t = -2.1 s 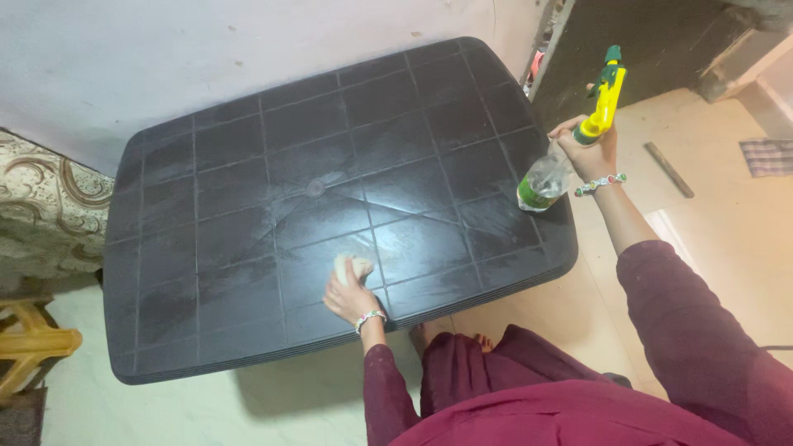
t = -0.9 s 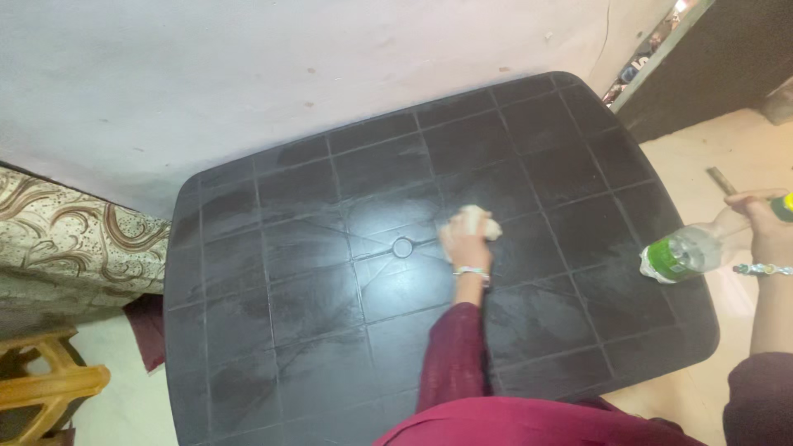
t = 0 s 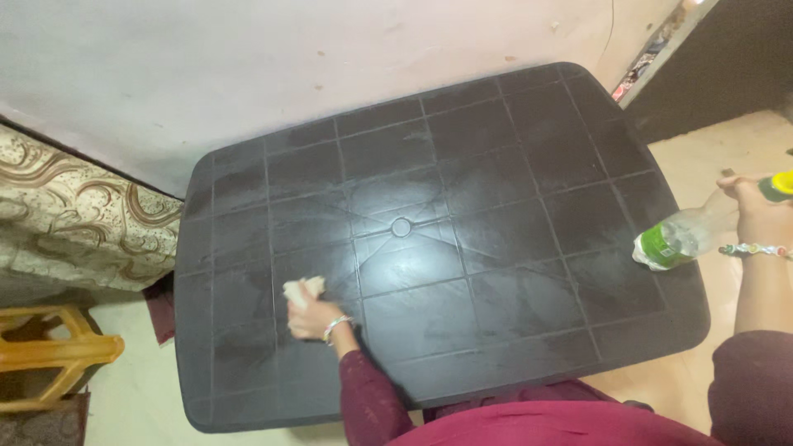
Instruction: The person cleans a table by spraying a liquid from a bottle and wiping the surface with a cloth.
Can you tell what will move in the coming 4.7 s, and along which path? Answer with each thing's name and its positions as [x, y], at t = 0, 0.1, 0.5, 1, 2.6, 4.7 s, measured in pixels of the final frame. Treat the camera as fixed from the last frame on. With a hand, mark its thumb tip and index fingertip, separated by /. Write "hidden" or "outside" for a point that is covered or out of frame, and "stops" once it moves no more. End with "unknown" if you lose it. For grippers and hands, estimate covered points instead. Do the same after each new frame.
small off-white cloth: [304, 291] [368, 267] [583, 348] [314, 378] [497, 287] [392, 283]
left hand: [303, 283]/[300, 299] [369, 271]/[369, 270] [573, 362]/[604, 352] [322, 381]/[310, 362] [489, 296]/[507, 284] [395, 297]/[386, 274]

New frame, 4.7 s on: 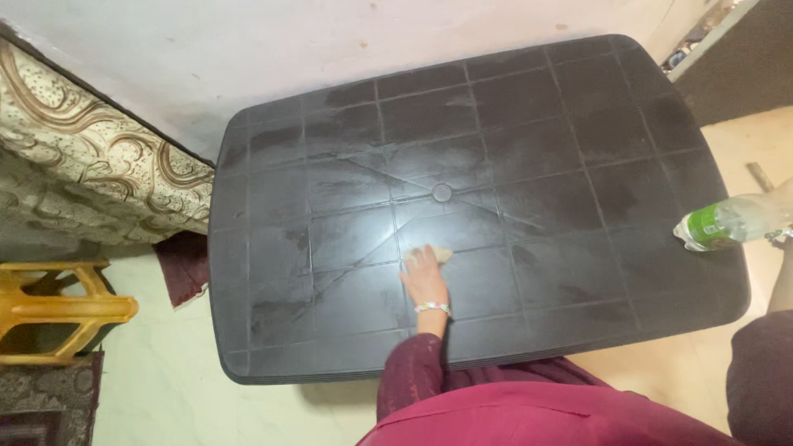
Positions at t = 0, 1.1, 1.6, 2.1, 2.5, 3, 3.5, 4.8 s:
small off-white cloth: [430, 255] [539, 245] [346, 266] [594, 251] [352, 214] [492, 232] [479, 183] [496, 241]
clear spray bottle with yellow and green nozzle: hidden hidden [743, 214] [756, 215] [757, 228] [751, 233] [687, 184] [578, 141]
left hand: [432, 270]/[424, 245] [545, 254]/[546, 245] [359, 267]/[352, 255] [576, 260]/[597, 249] [366, 229]/[362, 204] [500, 245]/[501, 229] [491, 197]/[490, 187] [503, 256]/[508, 241]

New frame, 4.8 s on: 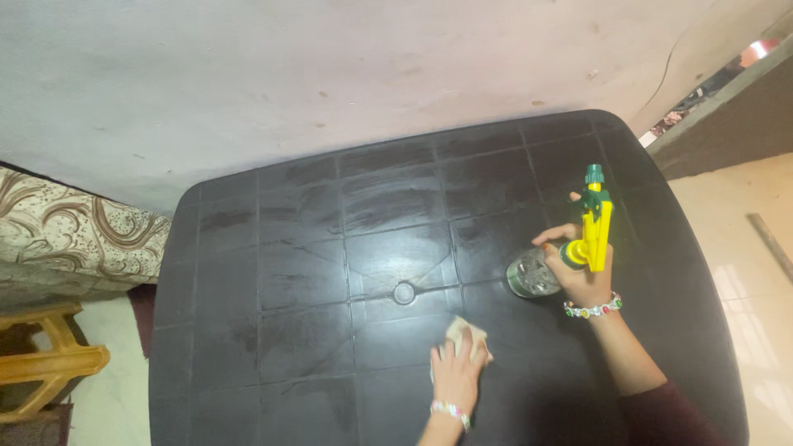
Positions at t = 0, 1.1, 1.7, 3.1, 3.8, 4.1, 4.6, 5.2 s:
small off-white cloth: [467, 336] [336, 226] [412, 208] [341, 276] [281, 304] [480, 378] [207, 433] [561, 444]
clear spray bottle with yellow and green nozzle: [550, 266] [565, 263] [574, 254] [574, 236] [568, 236] [572, 230] [567, 252] [560, 342]
left hand: [474, 355]/[481, 336] [354, 232]/[353, 222] [425, 217]/[427, 209] [356, 285]/[352, 274] [304, 306]/[299, 303] [476, 394]/[485, 385] [235, 425]/[222, 416] outside
right hand: [549, 246]/[569, 195] [574, 232]/[607, 187] [589, 220]/[621, 181] [599, 198]/[598, 195] [594, 196]/[597, 191] [599, 187]/[585, 184] [591, 215]/[598, 196] [562, 304]/[562, 293]

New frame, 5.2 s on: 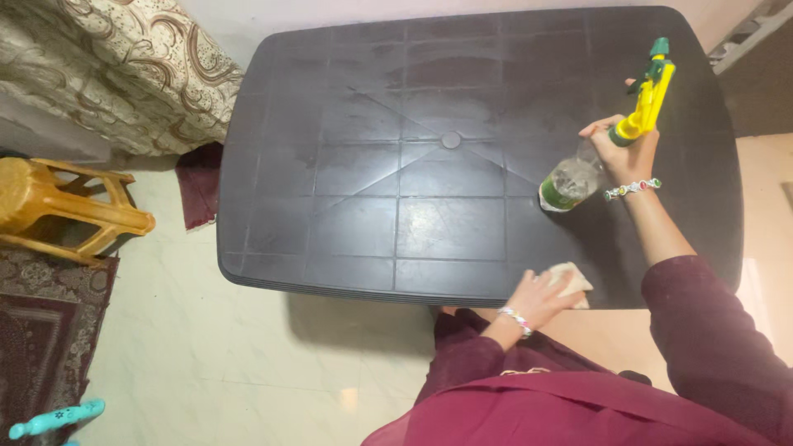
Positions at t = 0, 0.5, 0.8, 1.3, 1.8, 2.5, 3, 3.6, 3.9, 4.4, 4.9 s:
small off-white cloth: [567, 281] [333, 267] [555, 276] [281, 241] [535, 226] [332, 162] [508, 156] [286, 186] [299, 182] [493, 200] [345, 154]
clear spray bottle with yellow and green nozzle: [587, 166] [580, 177] [577, 170] [587, 164] [585, 151] [584, 149] [579, 149] [566, 197] [569, 190] [556, 111] [571, 110]
left hand: [558, 302]/[574, 294] [357, 271]/[347, 262] [551, 298]/[559, 285] [302, 239]/[290, 231] [525, 240]/[536, 234] [347, 170]/[335, 157] [499, 175]/[515, 159] [299, 194]/[289, 180] [319, 188]/[311, 177] [480, 219]/[498, 205] [360, 166]/[353, 161]
right hand: [596, 127]/[598, 117] [588, 137]/[619, 92] [586, 129]/[612, 92] [603, 122]/[635, 82] [603, 98]/[630, 71] [600, 102]/[604, 99] [574, 121]/[594, 87] [530, 193]/[512, 175] [533, 182]/[512, 151] [567, 83]/[589, 38] [585, 78]/[619, 37]

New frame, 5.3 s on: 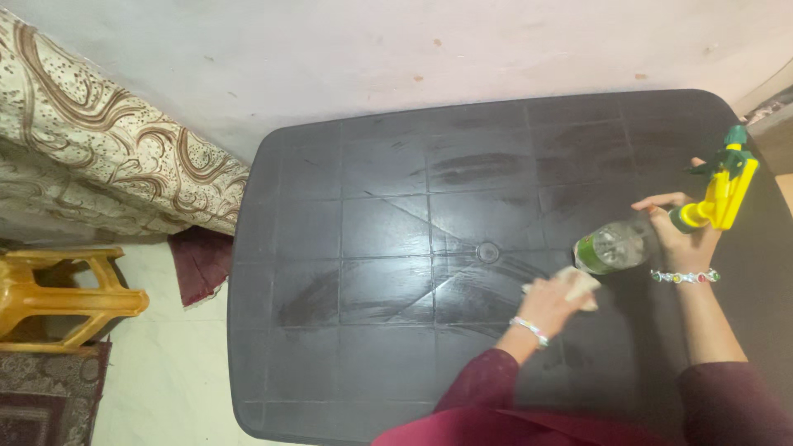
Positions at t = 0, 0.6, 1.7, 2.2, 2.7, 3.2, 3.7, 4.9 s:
small off-white cloth: [575, 286] [371, 205] [522, 297] [334, 304] [534, 328] [382, 366] [616, 387] [483, 246]
clear spray bottle with yellow and green nozzle: [633, 240] [642, 238] [642, 240] [656, 258] [695, 300] [688, 318] [689, 309] [714, 318]
left hand: [562, 297]/[581, 285] [390, 221]/[377, 206] [532, 315]/[534, 298] [343, 319]/[340, 297] [545, 347]/[549, 330] [392, 388]/[392, 359] [609, 405]/[626, 391] [482, 263]/[490, 248]
right hand: [652, 205]/[694, 168] [661, 207]/[704, 167] [665, 201]/[713, 163] [676, 224]/[721, 182] [713, 266]/[766, 224] [702, 282]/[743, 248] [706, 271]/[760, 229] [740, 288]/[771, 265]

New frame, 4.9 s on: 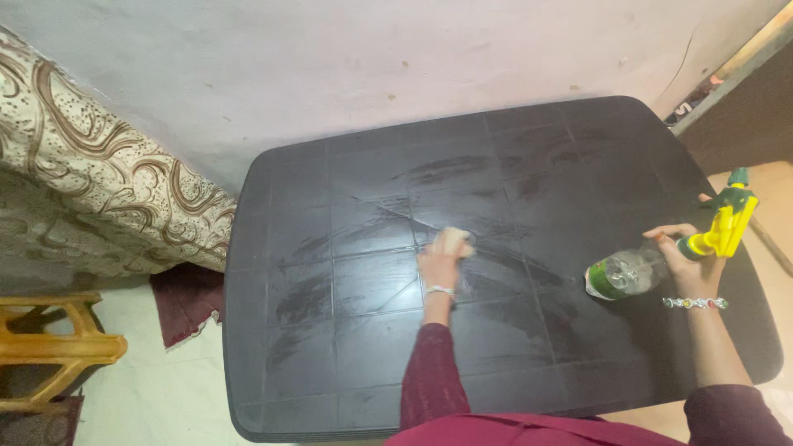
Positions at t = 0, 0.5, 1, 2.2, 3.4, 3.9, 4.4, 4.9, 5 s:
small off-white cloth: [454, 243] [445, 233] [404, 205] [308, 239] [508, 304] [358, 364] [528, 356] [343, 367] [312, 378]
clear spray bottle with yellow and green nozzle: [646, 266] [635, 258] [639, 261] [637, 251] [623, 265] [620, 263] [624, 333] [609, 315] [610, 304]
left hand: [454, 258]/[461, 243] [452, 246]/[448, 230] [412, 217]/[408, 199] [327, 247]/[321, 230] [521, 318]/[520, 304] [377, 377]/[370, 357] [534, 376]/[544, 360] [363, 386]/[351, 363] [337, 385]/[321, 368]
right hand: [660, 237]/[678, 214] [658, 230]/[656, 226] [661, 231]/[666, 220] [649, 220]/[681, 183] [626, 231]/[646, 200] [624, 228]/[646, 186] [582, 329]/[557, 315] [567, 313]/[532, 278] [572, 293]/[553, 265]

